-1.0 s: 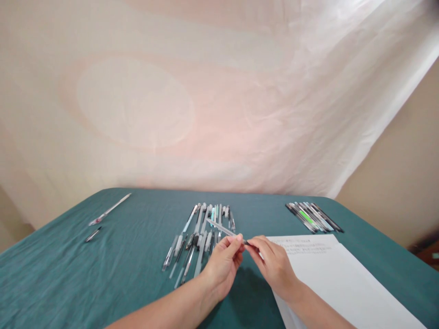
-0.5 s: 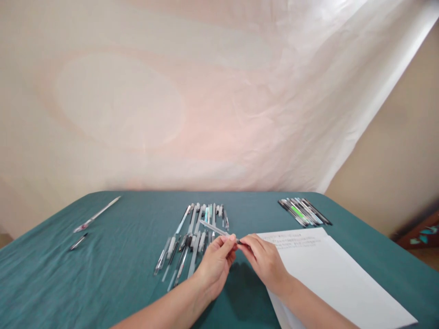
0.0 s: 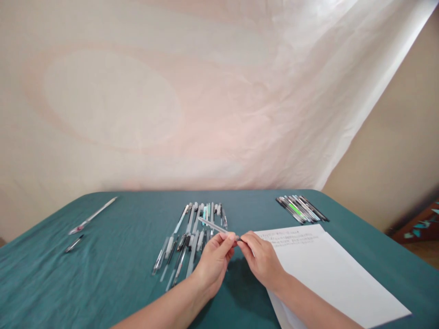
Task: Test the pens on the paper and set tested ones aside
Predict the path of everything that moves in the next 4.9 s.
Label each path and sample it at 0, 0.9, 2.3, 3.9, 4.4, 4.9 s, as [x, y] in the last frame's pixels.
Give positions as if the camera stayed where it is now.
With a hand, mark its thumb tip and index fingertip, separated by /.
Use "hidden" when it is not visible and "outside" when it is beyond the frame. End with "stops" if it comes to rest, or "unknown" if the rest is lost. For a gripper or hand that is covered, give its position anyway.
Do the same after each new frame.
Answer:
clear pen with black end: [219, 228] [217, 228] [217, 230] [220, 229] [230, 235] [250, 249]
left hand: [235, 235]/[235, 239] [235, 235]/[235, 232] [235, 235]/[235, 233] [236, 236]/[239, 235] [245, 245]/[248, 243] [260, 266]/[265, 271]
right hand: [241, 244]/[239, 247] [241, 237]/[241, 243] [241, 235]/[239, 246] [254, 260]/[245, 283] unknown

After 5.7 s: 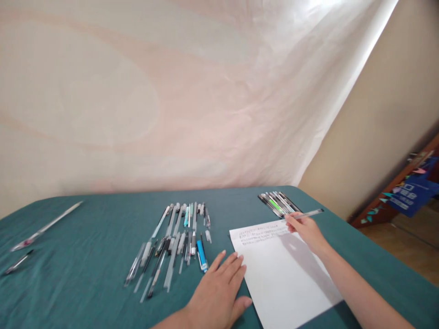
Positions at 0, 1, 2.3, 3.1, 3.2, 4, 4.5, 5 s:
clear pen with black end: [303, 216] [313, 226] [313, 226] [299, 230] [276, 235] [225, 226] [221, 234] [224, 235]
small clear pen cap: [209, 237] [209, 237] [209, 237] [209, 237] [209, 237] [216, 221] [206, 226] [200, 225]
left hand: [252, 305]/[253, 270] [252, 301]/[252, 269] [252, 301]/[251, 269] [252, 304]/[246, 270] [251, 304]/[246, 271] [230, 259]/[235, 267] [208, 224]/[208, 222] [199, 222]/[199, 222]
right hand: [286, 215]/[286, 219] [297, 227]/[300, 234] [297, 228]/[300, 233] [282, 224]/[277, 225] [259, 229]/[253, 228] [218, 227]/[218, 213] [214, 236]/[210, 218] [215, 233]/[216, 235]

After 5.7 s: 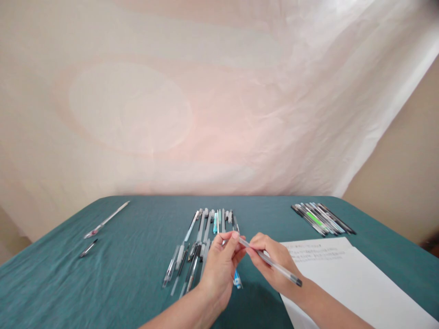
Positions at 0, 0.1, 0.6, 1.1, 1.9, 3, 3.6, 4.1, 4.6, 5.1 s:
clear pen with black end: [269, 260] [268, 263] [263, 256] [262, 228] [301, 215] [302, 219] stops
small clear pen cap: [239, 239] [240, 240] [238, 239] [240, 221] [293, 207] stops
blue pen barrel: [237, 277] [237, 277] [237, 277] [237, 277] hidden [234, 267] [241, 269] [243, 267] [237, 239] [239, 237]
thin ink refill: hidden hidden hidden hidden hidden [233, 249] [238, 253] [241, 250] [248, 274] hidden
left hand: [239, 235]/[235, 237] [239, 235]/[236, 238] [238, 233]/[234, 235] [233, 229]/[228, 223] [258, 273]/[260, 261] [222, 253]/[225, 254] [227, 256]/[227, 257] [233, 254]/[232, 250] [239, 232]/[237, 243] [241, 232]/[246, 231]
right hand: [251, 253]/[251, 254] [250, 254]/[251, 255] [247, 252]/[246, 250] [273, 230]/[271, 233] [309, 223]/[312, 226] [237, 287]/[231, 283] [244, 277]/[243, 266] [248, 278]/[243, 261] [244, 248]/[245, 248] [246, 263]/[250, 268]

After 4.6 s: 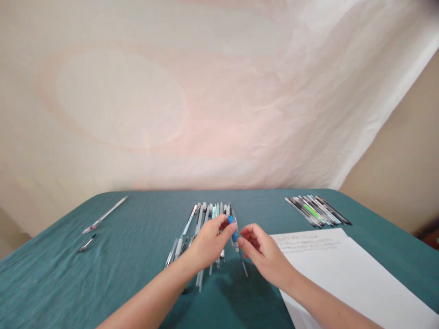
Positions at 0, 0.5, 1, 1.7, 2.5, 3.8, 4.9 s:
blue pen barrel: [233, 231] [235, 229] [244, 245] [248, 243] [222, 223] [230, 228] [243, 243]
thin ink refill: [244, 264] hidden hidden [256, 218] [214, 208] [234, 212] [256, 230]
left hand: [235, 224]/[233, 235] [237, 224]/[242, 223] [246, 236]/[250, 234] [252, 247]/[256, 248] [225, 224]/[229, 218] [233, 231]/[237, 220] [247, 247]/[253, 241]
right hand: [240, 240]/[241, 239] [243, 254]/[247, 259] [256, 257]/[256, 262] [253, 232]/[251, 233] [230, 264]/[221, 261] [237, 262]/[234, 265] [274, 213]/[269, 214]

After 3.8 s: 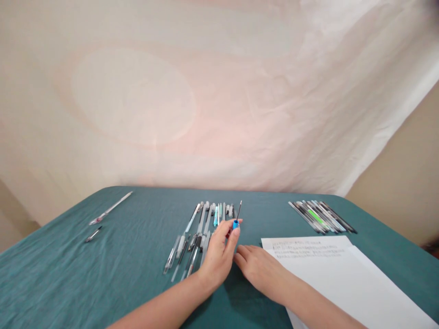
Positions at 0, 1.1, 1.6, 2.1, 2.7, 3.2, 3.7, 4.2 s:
blue pen barrel: [235, 228] [248, 243] [249, 243] [249, 244] [249, 243] [242, 233] [224, 210] [231, 219]
thin ink refill: [239, 212] [260, 231] [259, 231] [260, 233] [260, 233] [249, 221] [222, 196] [231, 205]
small metal spring: hidden [272, 219] [267, 221] [269, 221] [269, 223] [254, 213] [221, 187] [231, 195]
left hand: [237, 231]/[241, 220] [251, 248]/[257, 242] [252, 248]/[258, 243] [250, 249]/[257, 244] [252, 249]/[258, 245] [245, 237]/[251, 231] [225, 214]/[232, 204] [233, 223]/[238, 213]
right hand: [239, 263]/[236, 264] [280, 216]/[275, 216] [276, 220]/[270, 221] [279, 218]/[273, 217] [277, 220]/[272, 220] [272, 221]/[264, 217] [233, 265]/[217, 257] [235, 254]/[231, 248]

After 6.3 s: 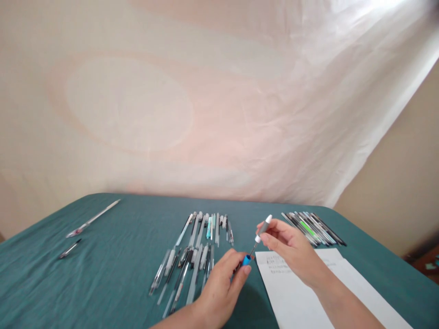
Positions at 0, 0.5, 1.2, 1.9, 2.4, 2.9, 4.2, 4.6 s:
blue pen barrel: [246, 261] [243, 259] [247, 264] [241, 267] [240, 264] [239, 262] [236, 257] [239, 260]
grey pen grip with white tip: [263, 228] [254, 243] [258, 248] [257, 248] [255, 248] [254, 247] [250, 243] [251, 246]
left hand: [248, 267]/[254, 270] [246, 266]/[251, 270] [248, 269]/[250, 285] [246, 267]/[251, 277] [246, 265]/[250, 276] [245, 262]/[250, 270] [243, 259]/[248, 255] [244, 262]/[248, 263]
right hand: [262, 235]/[257, 229] [251, 252]/[250, 249] [251, 257]/[252, 255] [247, 252]/[255, 262] [252, 248]/[248, 248] [257, 243]/[252, 244] [254, 241]/[245, 235] [251, 238]/[251, 247]

